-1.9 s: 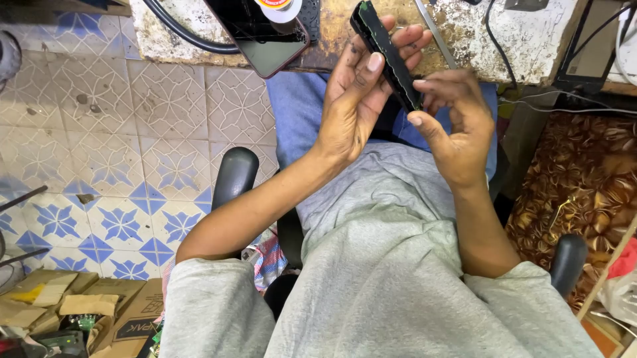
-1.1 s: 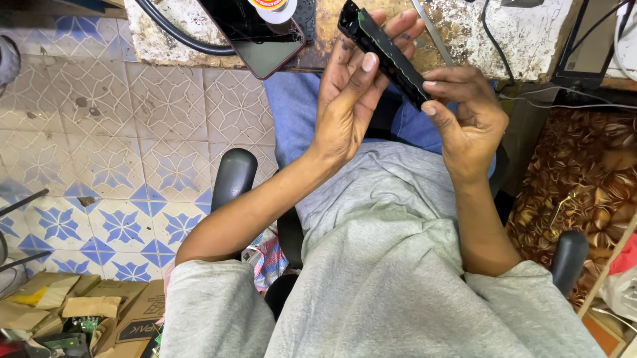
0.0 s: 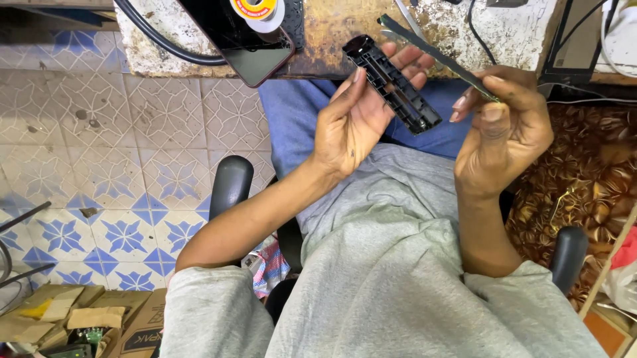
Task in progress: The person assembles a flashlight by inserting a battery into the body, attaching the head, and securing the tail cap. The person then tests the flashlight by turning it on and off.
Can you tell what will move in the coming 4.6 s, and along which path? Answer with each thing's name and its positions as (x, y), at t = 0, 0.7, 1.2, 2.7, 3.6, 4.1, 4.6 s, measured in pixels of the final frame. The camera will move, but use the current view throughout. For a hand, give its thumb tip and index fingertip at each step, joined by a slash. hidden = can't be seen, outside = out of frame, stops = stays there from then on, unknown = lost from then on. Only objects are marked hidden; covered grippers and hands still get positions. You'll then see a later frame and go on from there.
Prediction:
black plastic remote casing: (391, 85) (387, 81) (388, 82) (375, 66) (369, 56) stops
long black and green circuit board: (439, 58) (411, 31) (395, 23) outside stops
metal tweezers: (414, 26) (414, 26) (414, 26) (408, 17) (512, 109) (490, 133) (476, 134)
left hand: (363, 70)/(396, 47) (360, 66)/(395, 38) (359, 66)/(392, 42) (349, 55)/(380, 25) (341, 46)/(372, 12) stops
right hand: (492, 105)/(491, 87) (441, 76)/(446, 65) (421, 74)/(428, 66) (416, 38)/(418, 15) (509, 120)/(510, 109) (483, 131)/(473, 124) (466, 135)/(456, 127)

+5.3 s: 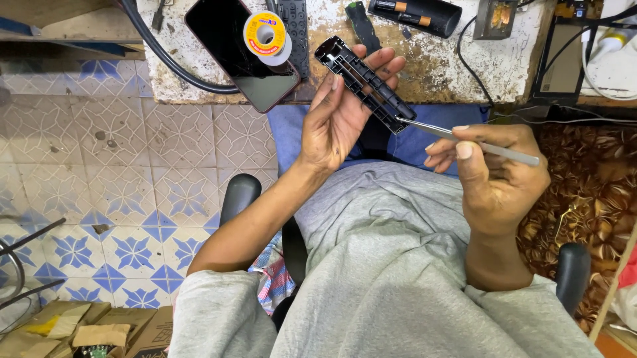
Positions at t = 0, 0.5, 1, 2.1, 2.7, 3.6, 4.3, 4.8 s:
black plastic remote casing: (365, 85) (367, 88) (370, 89) (353, 71) (351, 71) (356, 74) (350, 74) (348, 71)
long black and green circuit board: (365, 35) (365, 35) (365, 35) (365, 35) (423, 19) (363, 55) (351, 68) (347, 68)
metal tweezers: (470, 141) (471, 139) (482, 147) hidden (406, 50) stops
left hand: (340, 77)/(366, 51) (341, 79)/(366, 53) (346, 80)/(372, 55) (326, 71)/(342, 39) (327, 72)/(341, 40) (340, 77)/(337, 43) (334, 72)/(342, 47) (330, 69)/(338, 44)
right hand: (465, 139)/(460, 132) (458, 137)/(461, 128) (473, 144)/(473, 135) (388, 85)/(395, 49) (422, 59)/(432, 24) (392, 97)/(388, 61) (401, 95)/(389, 83) (400, 106)/(400, 92)

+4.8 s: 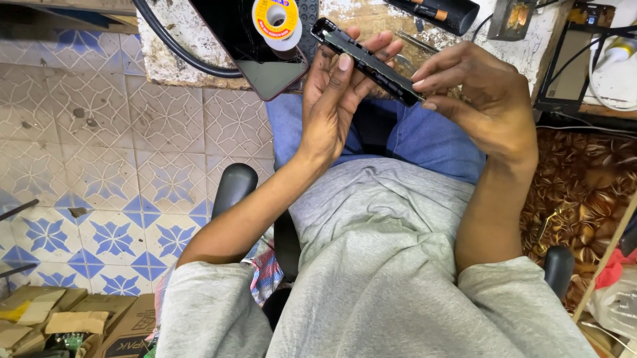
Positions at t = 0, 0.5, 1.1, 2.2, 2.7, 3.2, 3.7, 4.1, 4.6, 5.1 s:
black plastic remote casing: (365, 64) (365, 64) (370, 65) (374, 64) (375, 72) (377, 76) (387, 79) (392, 82) (385, 78) (382, 77)
long black and green circuit board: (370, 61) (377, 58) (385, 52) (377, 48) (378, 51) (379, 54) (401, 57) (397, 63) (385, 60) (381, 59)
left hand: (347, 60)/(357, 33) (346, 60)/(357, 34) (351, 63)/(362, 32) (354, 66)/(365, 31) (360, 73)/(363, 35) (361, 74)/(364, 39) (369, 86)/(365, 45) (378, 94)/(375, 51) (371, 87)/(371, 48) (366, 76)/(358, 30)
right hand: (418, 104)/(418, 89) (430, 81)/(438, 76) (447, 72)/(453, 71) (434, 72)/(439, 70) (441, 71)/(441, 70) (444, 77)/(447, 75) (471, 76)/(478, 79) (470, 74)/(474, 77) (453, 79)/(459, 78) (440, 76)/(443, 81)

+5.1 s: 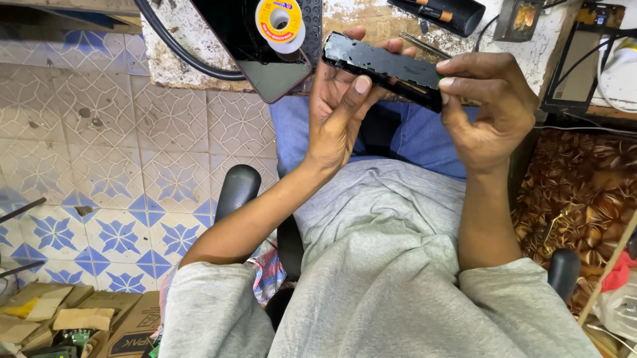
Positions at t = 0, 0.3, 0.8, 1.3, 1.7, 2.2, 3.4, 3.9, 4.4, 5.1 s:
black plastic remote casing: (384, 80) (384, 78) (380, 79) (366, 79) (364, 80) (373, 80) (361, 74) (377, 84) (409, 89) (434, 108)
long black and green circuit board: (383, 62) (383, 62) (379, 65) (366, 62) (364, 63) (393, 64) (371, 74) (380, 69) (414, 69) (432, 48)
left hand: (369, 79)/(360, 33) (367, 77)/(369, 34) (361, 73)/(365, 42) (350, 68)/(360, 41) (354, 70)/(365, 43) (359, 77)/(364, 43) (344, 63)/(361, 36) (360, 77)/(374, 47) (378, 75)/(382, 55) (414, 123)/(433, 104)
right hand: (444, 79)/(446, 84) (439, 82)/(444, 88) (434, 86)/(436, 92) (413, 96)/(415, 102) (391, 108)/(400, 94) (421, 92)/(420, 65) (408, 114)/(400, 97) (427, 99)/(428, 83) (464, 86)/(471, 68) (482, 77)/(488, 57)

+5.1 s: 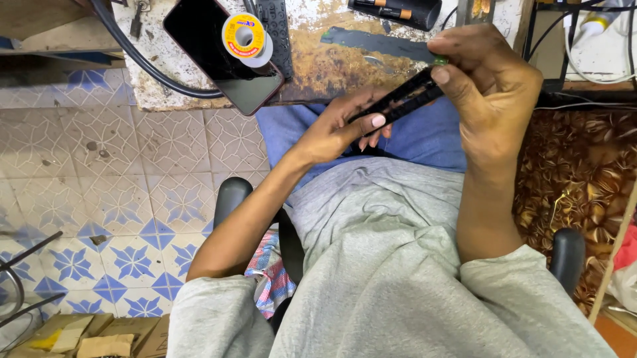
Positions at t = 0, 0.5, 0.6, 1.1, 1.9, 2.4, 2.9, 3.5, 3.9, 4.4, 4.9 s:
black plastic remote casing: (400, 101) (382, 68) (371, 60) (367, 57) (377, 84) (376, 86) (376, 86) (364, 92) (364, 90) (360, 95) (377, 82)
long black and green circuit board: (382, 45) (408, 9) (411, 6) (414, 7) (354, 45) (360, 75) (362, 71) (359, 74) (355, 75) (354, 83) (364, 68)
left hand: (383, 117)/(400, 97) (369, 94)/(380, 80) (363, 87)/(370, 73) (360, 86)/(366, 68) (368, 99)/(378, 67) (361, 99)/(378, 63) (359, 99)/(372, 60) (351, 102)/(367, 54) (339, 105)/(366, 58) (351, 112)/(372, 60) (364, 111)/(371, 64)
right hand: (432, 65)/(436, 47) (454, 45)/(458, 25) (459, 47)/(463, 23) (460, 47)/(463, 26) (403, 45)/(405, 32) (413, 48)/(398, 46) (418, 48)/(414, 43) (419, 42)/(412, 49) (427, 24)/(416, 47) (409, 74)/(411, 60) (418, 25)/(424, 19)

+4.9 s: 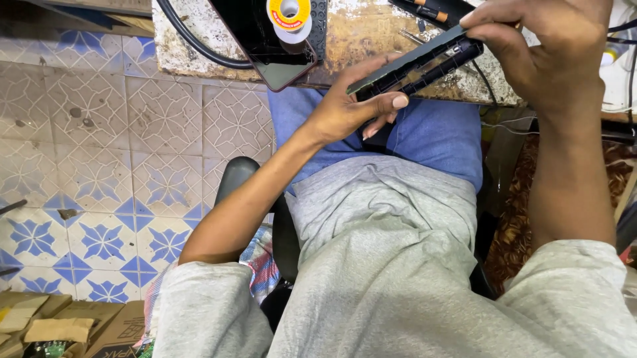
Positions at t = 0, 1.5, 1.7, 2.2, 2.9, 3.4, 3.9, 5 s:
black plastic remote casing: (420, 74) (389, 41) (386, 44) (400, 59) (398, 55) (402, 59) stops
long black and green circuit board: (406, 60) (423, 46) (419, 48) (436, 58) (437, 54) (437, 72) (446, 58) (414, 81)
left hand: (404, 100)/(414, 56) (407, 90)/(406, 67) (407, 85)/(403, 57) (414, 98)/(411, 78) (402, 85)/(411, 69) (401, 85)/(412, 72) (403, 85)/(414, 87) (381, 78)/(411, 72)
right hand: (469, 23)/(473, 20) (417, 66)/(443, 11) (403, 61)/(441, 8) (450, 55)/(465, 21) (432, 53)/(442, 29) (453, 45)/(444, 26) (438, 53)/(450, 41) (430, 54)/(442, 36)

